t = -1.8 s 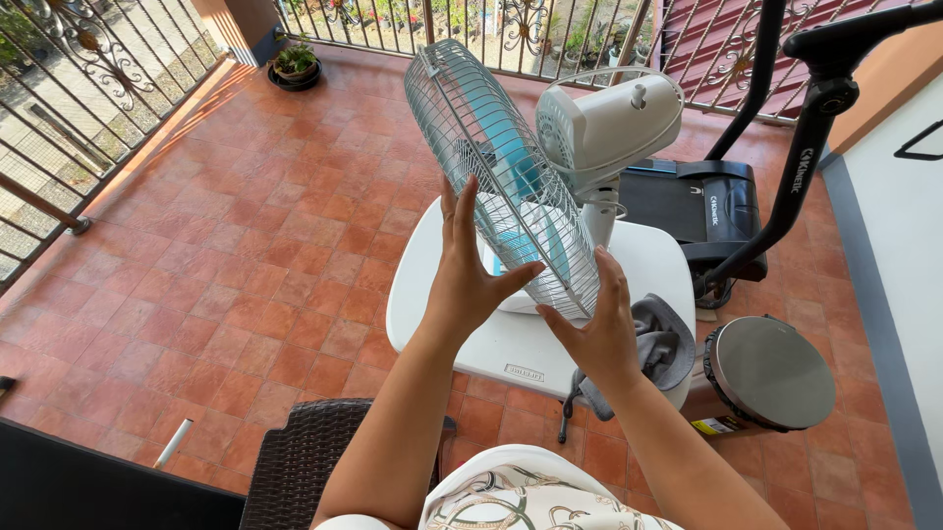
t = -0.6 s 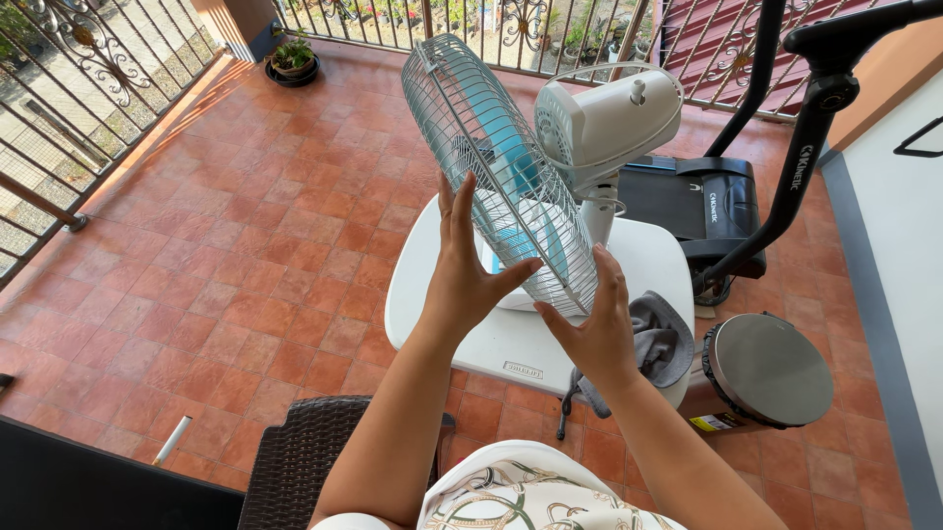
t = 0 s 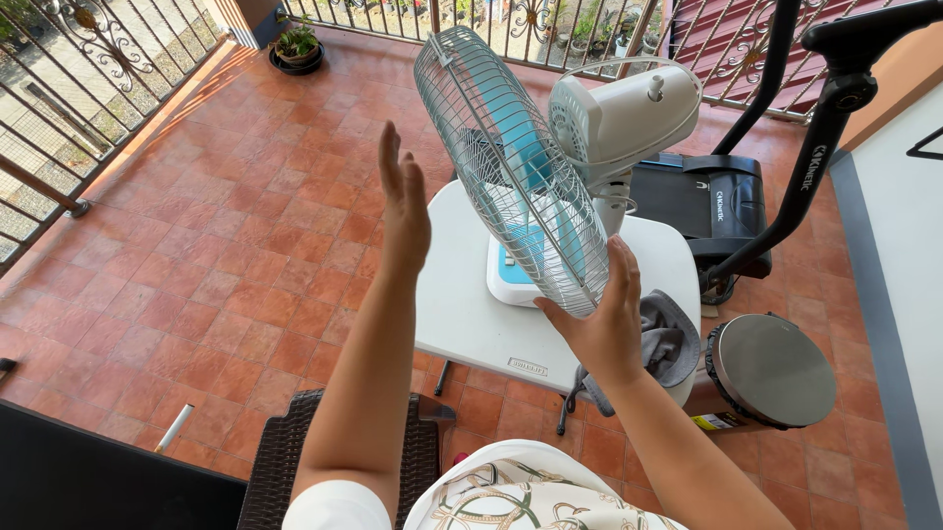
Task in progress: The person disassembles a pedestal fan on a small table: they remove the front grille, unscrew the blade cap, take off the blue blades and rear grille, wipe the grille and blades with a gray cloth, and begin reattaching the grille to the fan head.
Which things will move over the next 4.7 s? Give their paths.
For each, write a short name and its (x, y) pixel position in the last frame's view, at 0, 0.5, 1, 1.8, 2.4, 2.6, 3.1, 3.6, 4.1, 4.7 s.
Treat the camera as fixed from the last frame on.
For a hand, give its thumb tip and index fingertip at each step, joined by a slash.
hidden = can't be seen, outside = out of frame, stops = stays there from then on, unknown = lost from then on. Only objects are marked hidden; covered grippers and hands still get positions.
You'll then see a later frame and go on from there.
white fan with blue blades and wire grille: (536, 168) (544, 162) (545, 162) (570, 174) (598, 187) (594, 175) (597, 173) (589, 192) (591, 184) (576, 225)
left hand: (410, 165)/(387, 125) (371, 84)/(391, 70) (401, 28)/(422, 20) (436, 78)/(444, 45) (498, 119)/(487, 64) (524, 157)/(488, 59) (523, 178)/(469, 80) (598, 236)/(502, 138) (505, 215)/(409, 167) (462, 276)/(480, 289)
right hand: (538, 304)/(611, 242) (596, 320)/(634, 277) (546, 308)/(620, 264) (655, 290)/(700, 221) (666, 318)/(725, 252) (715, 314)/(697, 261) (633, 201)/(657, 174) (625, 190)/(608, 159) (636, 285)/(708, 174) (667, 298)/(710, 186)

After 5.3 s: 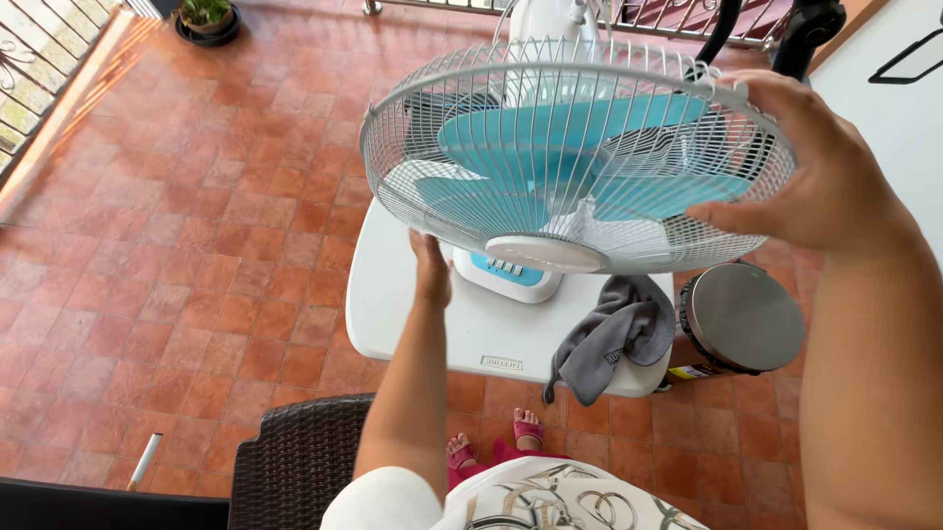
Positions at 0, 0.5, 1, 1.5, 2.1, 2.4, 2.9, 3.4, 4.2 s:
white fan with blue blades and wire grille: (563, 165) (560, 144) (561, 134) (549, 116) (551, 111) (566, 99) (584, 96) (593, 112) (568, 116)
left hand: (424, 235)/(413, 218) (396, 198)/(382, 180) (401, 202)/(389, 172) (402, 193)/(394, 172) (410, 174)/(379, 159) (487, 131)/(406, 76) (672, 80)/(635, 51) (666, 87)/(635, 55) (309, 60)/(320, 32)
right hand: (701, 214)/(740, 85) (715, 126)/outside (711, 150)/(764, 22) (681, 166)/(742, 67) (713, 103)/(723, 73) (718, 73)/(721, 78) (673, 79)/(687, 75) (668, 84)/(684, 84) (705, 90)/(712, 100)

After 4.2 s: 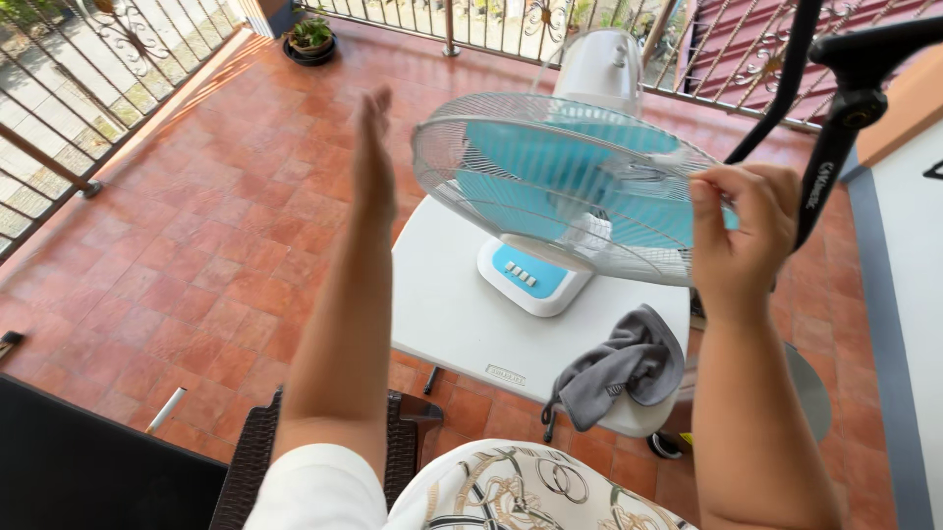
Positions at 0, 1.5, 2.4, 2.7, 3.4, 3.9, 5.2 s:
white fan with blue blades and wire grille: (575, 180) (552, 191) (579, 189) (553, 199) (558, 215) (576, 220) (543, 166)
left hand: (371, 100)/(389, 79) (484, 162)/(465, 146) (462, 159)/(463, 143) (458, 220)/(428, 145) (477, 244)/(440, 172) (489, 264)/(458, 177) (495, 236)/(445, 152)
right hand: (696, 178)/(704, 188) (498, 191)/(529, 120) (491, 171)/(526, 133) (500, 163)/(529, 121) (477, 170)/(451, 174) (477, 190)/(453, 194) (469, 165)/(478, 163)

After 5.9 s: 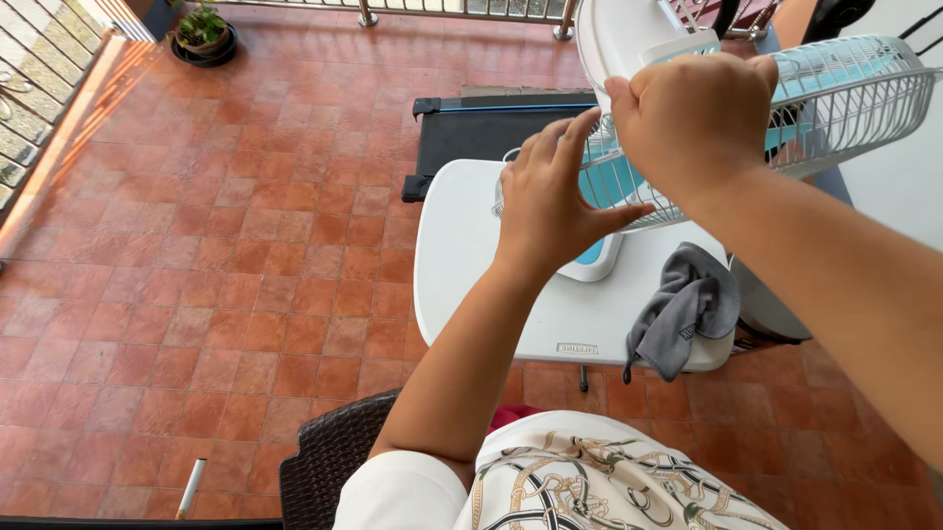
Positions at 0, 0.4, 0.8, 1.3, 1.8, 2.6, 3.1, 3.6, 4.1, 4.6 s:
white fan with blue blades and wire grille: (707, 140) (690, 155) (683, 147) (688, 138) (716, 144) (714, 152) (682, 147) (671, 146) (687, 144) (710, 150)
gray cloth: (682, 309) (682, 309) (682, 309) (682, 309) (682, 309) (710, 291) (648, 240) (649, 234) (695, 236) (785, 247)
left hand: (645, 215)/(593, 112) (645, 218)/(597, 114) (646, 220)/(602, 109) (647, 218)/(601, 110) (635, 209)/(593, 100) (648, 224)/(605, 119) (586, 177)/(611, 122) (586, 186)/(604, 115) (645, 218)/(625, 125) (633, 222)/(623, 127)
right hand: (622, 89)/(651, 124) (621, 94)/(656, 113) (617, 119)/(655, 132) (618, 112)/(643, 121) (826, 198)/(807, 218) (776, 251)/(769, 246) (640, 157)/(679, 130) (615, 110)/(671, 119) (759, 125)/(832, 136) (915, 128)/(899, 156)

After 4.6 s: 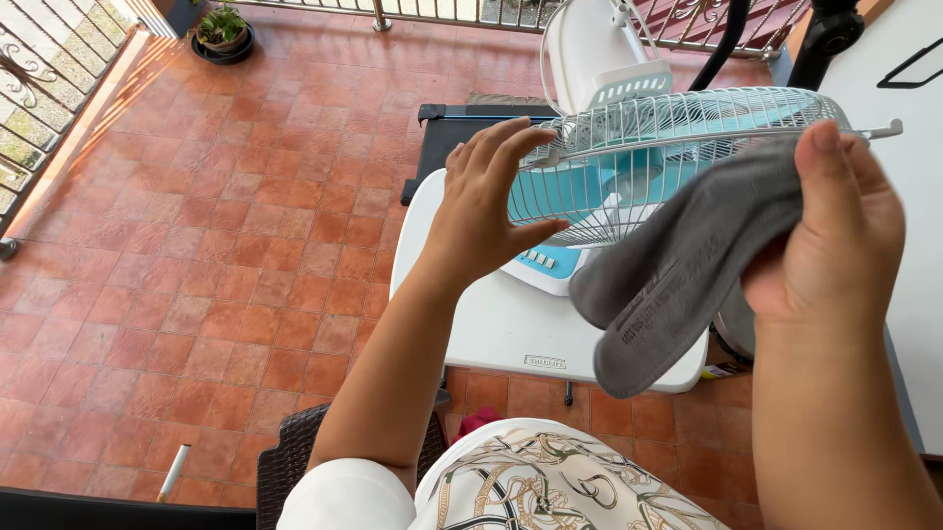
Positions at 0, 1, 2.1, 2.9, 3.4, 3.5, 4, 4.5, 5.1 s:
white fan with blue blades and wire grille: (634, 162) (626, 140) (603, 148) (623, 151) (591, 157) (586, 161) (563, 163) (582, 170) (608, 161)
gray cloth: (693, 258) (560, 274) (598, 227) (766, 247) (728, 235) (724, 240) (724, 230) (753, 237) (767, 233)
left hand: (566, 229)/(550, 137) (570, 215)/(542, 132) (587, 217)/(541, 121) (488, 192)/(454, 106) (429, 183)/(377, 118) (414, 177)/(369, 127) (367, 170)/(335, 142) (394, 191)/(356, 156) (753, 171)/(793, 123)
right hand: (809, 146)/(800, 172) (539, 171)/(576, 137) (643, 157)/(664, 150) (818, 214)/(801, 205) (763, 200)/(739, 191) (759, 196)/(737, 190) (740, 198)/(729, 188) (759, 188)/(744, 187) (767, 157)/(745, 175)

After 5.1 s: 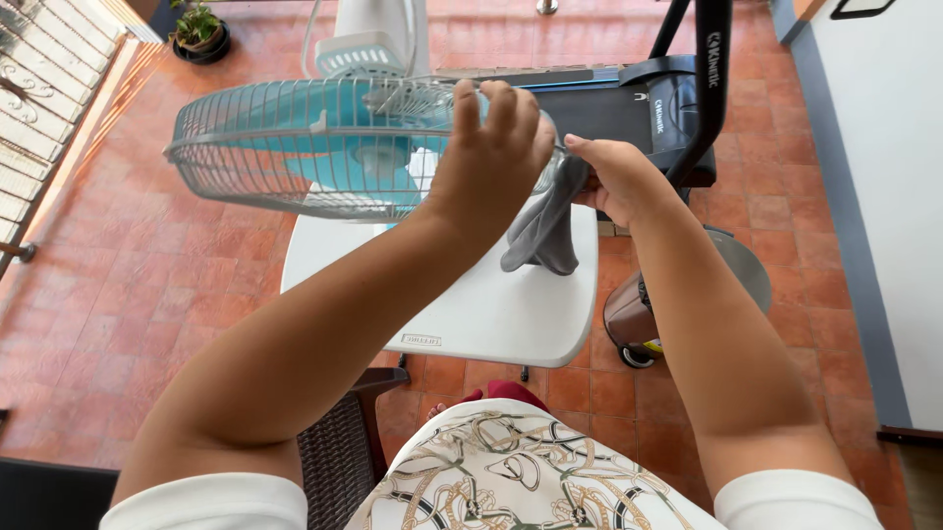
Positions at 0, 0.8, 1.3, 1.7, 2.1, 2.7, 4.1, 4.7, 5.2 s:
white fan with blue blades and wire grille: (368, 147) (367, 132) (361, 128) (362, 150) (363, 154) (340, 154) (343, 241) (385, 227) (399, 200)
gray cloth: (545, 221) (543, 218) (546, 233) (518, 282) stops
left hand: (511, 155)/(536, 102) (496, 193)/(546, 128) (495, 163)/(533, 116) (509, 196)/(543, 135) (515, 188)/(547, 139) (493, 157)/(536, 99) (491, 239)/(474, 175) (566, 198)/(553, 171) (349, 319)/(282, 329)
right hand: (575, 136)/(562, 155) (573, 143)/(573, 149) (595, 177)/(590, 185) (535, 215)/(536, 212) (492, 153)/(477, 155) (466, 145)/(446, 155) (463, 208)/(450, 212) (489, 207)/(474, 216) (531, 208)/(519, 223)

